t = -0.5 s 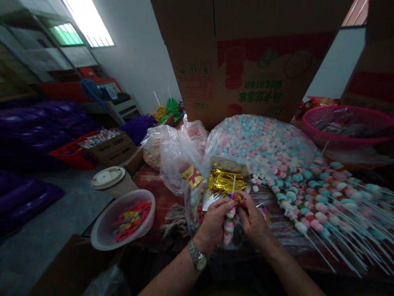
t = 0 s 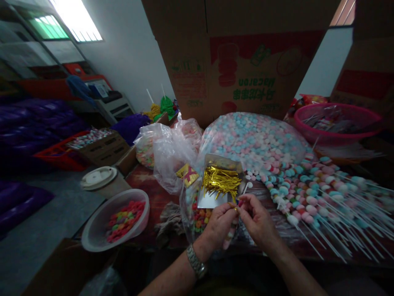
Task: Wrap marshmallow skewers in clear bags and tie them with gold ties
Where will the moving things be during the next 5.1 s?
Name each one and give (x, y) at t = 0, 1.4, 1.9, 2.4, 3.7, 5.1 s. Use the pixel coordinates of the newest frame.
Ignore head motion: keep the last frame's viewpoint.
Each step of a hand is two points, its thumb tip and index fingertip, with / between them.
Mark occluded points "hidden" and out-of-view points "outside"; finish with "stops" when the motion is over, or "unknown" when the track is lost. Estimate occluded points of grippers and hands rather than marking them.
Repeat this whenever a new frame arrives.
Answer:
wrapped pink and white marshmallow skewer: (231, 230) (237, 205) (318, 238) hidden hidden hidden
blue and white marshmallow skewer: hidden hidden hidden (304, 225) (249, 202) (240, 205)
clear bag with colorful printed edge: hidden hidden hidden (247, 216) (249, 202) (240, 205)
right hand: (240, 208)/(239, 201) (235, 216)/(235, 228) (319, 255)/(316, 240) (335, 249)/(331, 237) (289, 196)/(291, 206) (252, 227)/(254, 244)

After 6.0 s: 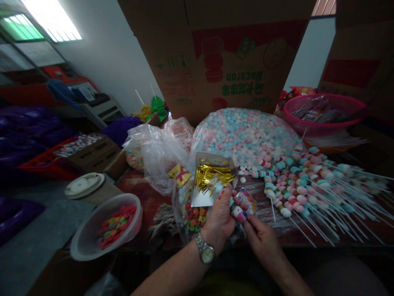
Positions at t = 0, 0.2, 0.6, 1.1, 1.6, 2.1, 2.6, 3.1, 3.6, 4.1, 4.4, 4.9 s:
blue and white marshmallow skewer: (231, 205) (225, 198) (219, 194) (219, 220) (216, 242) (192, 217) (206, 217) (217, 223) (213, 238) (224, 207) (221, 210) hidden
clear bag with colorful printed edge: (231, 205) (226, 200) (220, 195) (221, 219) (216, 242) (192, 217) (206, 217) (217, 223) (213, 238) (224, 207) (221, 210) hidden
gold twist tie: hidden hidden hidden hidden hidden (219, 175) (210, 202) (223, 208) (224, 213) hidden hidden hidden
left hand: (226, 180)/(231, 190) (229, 181)/(230, 191) (244, 212)/(249, 223) (226, 224)/(227, 223) (224, 252)/(220, 254) (197, 207)/(199, 210) (212, 204)/(214, 207) (222, 210)/(224, 217) (221, 219)/(223, 209) unknown
right hand: (245, 223)/(240, 229) (247, 224)/(241, 230) (243, 218)/(236, 222) (245, 216)/(247, 224) (228, 247)/(227, 253) (222, 174)/(219, 177) (216, 208)/(212, 210) (222, 210)/(224, 214) (221, 220)/(223, 230) (224, 222)/(222, 228) (218, 217)/(221, 229) unknown

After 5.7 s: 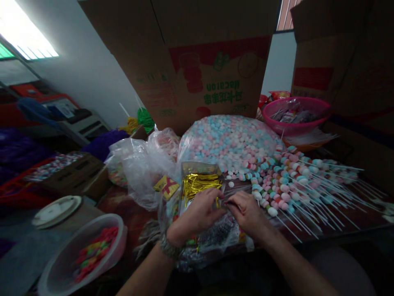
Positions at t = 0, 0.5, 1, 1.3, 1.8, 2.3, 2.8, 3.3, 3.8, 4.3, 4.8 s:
pastel marshmallow skewer with yellow-green candy: (263, 202) (263, 202) (255, 199) (248, 210) (249, 221) (247, 212) (236, 216) (220, 214) (216, 215) (222, 211) (213, 203)
clear bag with colorful printed edge: (223, 202) (226, 217) (213, 206) (217, 209) (222, 214) (226, 206) (221, 207) (212, 207) (207, 207) (218, 205) (212, 201)
left hand: (227, 210)/(225, 205) (225, 222)/(225, 222) (209, 213)/(211, 212) (212, 212)/(215, 211) (217, 213)/(218, 214) (223, 206)/(222, 209) (202, 193)/(192, 181) (212, 193)/(220, 202) (202, 189)/(209, 197) (219, 199)/(230, 211) (223, 197)/(226, 205)
right hand: (228, 205)/(226, 207) (233, 214)/(236, 225) (279, 214)/(273, 210) (293, 228)/(282, 222) (292, 238)/(281, 232) (280, 241)/(274, 237) (260, 239)/(260, 253) (235, 234)/(236, 245) (244, 241)/(238, 242) (236, 230)/(235, 242) (230, 225)/(228, 236)

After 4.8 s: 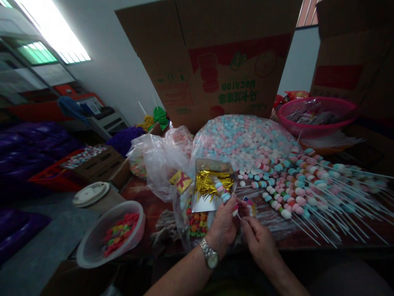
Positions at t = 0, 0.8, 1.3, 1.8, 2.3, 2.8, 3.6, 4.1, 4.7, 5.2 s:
pastel marshmallow skewer with yellow-green candy: (227, 198) (223, 203) (223, 201) (222, 202) (227, 201) (227, 201) (226, 193) (226, 223) (218, 245) (213, 257)
clear bag with colorful printed edge: (225, 196) (220, 199) (222, 199) (222, 202) (227, 201) (227, 201) (226, 193) (226, 223) (218, 245) (213, 257)
left hand: (236, 193)/(239, 201) (212, 180)/(218, 188) (223, 189)/(233, 199) (213, 181)/(219, 186) (219, 187)/(233, 197) (230, 194)/(232, 197) (249, 209)/(263, 226) (236, 229)/(235, 227) (236, 241)/(234, 249) (234, 239)/(234, 251)
right hand: (242, 221)/(240, 231) (256, 233)/(252, 236) (251, 227)/(247, 232) (248, 239)/(246, 249) (244, 229)/(244, 243) (252, 231)/(246, 237) (252, 220)/(247, 223) (252, 226)/(251, 234) (239, 235)/(238, 243) (241, 238)/(231, 238)

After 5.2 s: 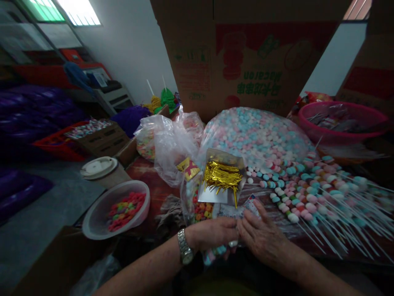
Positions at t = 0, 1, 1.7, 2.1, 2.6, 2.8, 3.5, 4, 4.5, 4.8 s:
pastel marshmallow skewer with yellow-green candy: (220, 248) (202, 217) (203, 216) (208, 212) (204, 215) (208, 216) (219, 226) (225, 221) (228, 228) (243, 225)
clear bag with colorful printed edge: (220, 248) (202, 217) (203, 216) (208, 212) (204, 215) (208, 216) (219, 226) (225, 221) (228, 228) (243, 225)
gold twist tie: hidden hidden hidden (228, 175) (228, 172) (211, 188) (230, 205) (237, 205) hidden hidden
left hand: (245, 235)/(242, 245) (209, 196)/(209, 202) (208, 195)/(208, 200) (213, 191)/(214, 195) (211, 193)/(211, 197) (214, 195)/(215, 201) (227, 205)/(226, 219) (234, 205)/(223, 194) (230, 205)/(239, 213) (245, 226)/(248, 229)
right hand: (250, 234)/(239, 232) (233, 173)/(230, 175) (231, 170)/(229, 173) (228, 178)/(228, 180) (227, 176)/(226, 177) (218, 196)/(211, 188) (229, 209)/(228, 198) (240, 209)/(236, 216) (232, 212)/(234, 226) (250, 220)/(256, 234)

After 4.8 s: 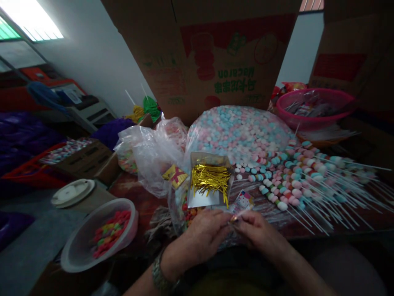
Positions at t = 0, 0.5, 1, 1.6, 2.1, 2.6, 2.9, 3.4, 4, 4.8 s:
pastel marshmallow skewer with green candy: (273, 197) (273, 197) (273, 197) (273, 197) (273, 197) (273, 197) (273, 197) (276, 214) (245, 218) (228, 221)
clear bag with colorful printed edge: hidden hidden (242, 188) (247, 188) (244, 219) (243, 216) (237, 212) (238, 212) (246, 218) (231, 221)
left hand: (230, 228)/(235, 230) (254, 208)/(250, 201) (239, 195)/(237, 196) (242, 195)/(241, 196) (239, 223)/(237, 227) (239, 222)/(236, 227) (232, 219)/(236, 221) (230, 218)/(237, 211) (255, 237)/(244, 216) (237, 228)/(237, 223)

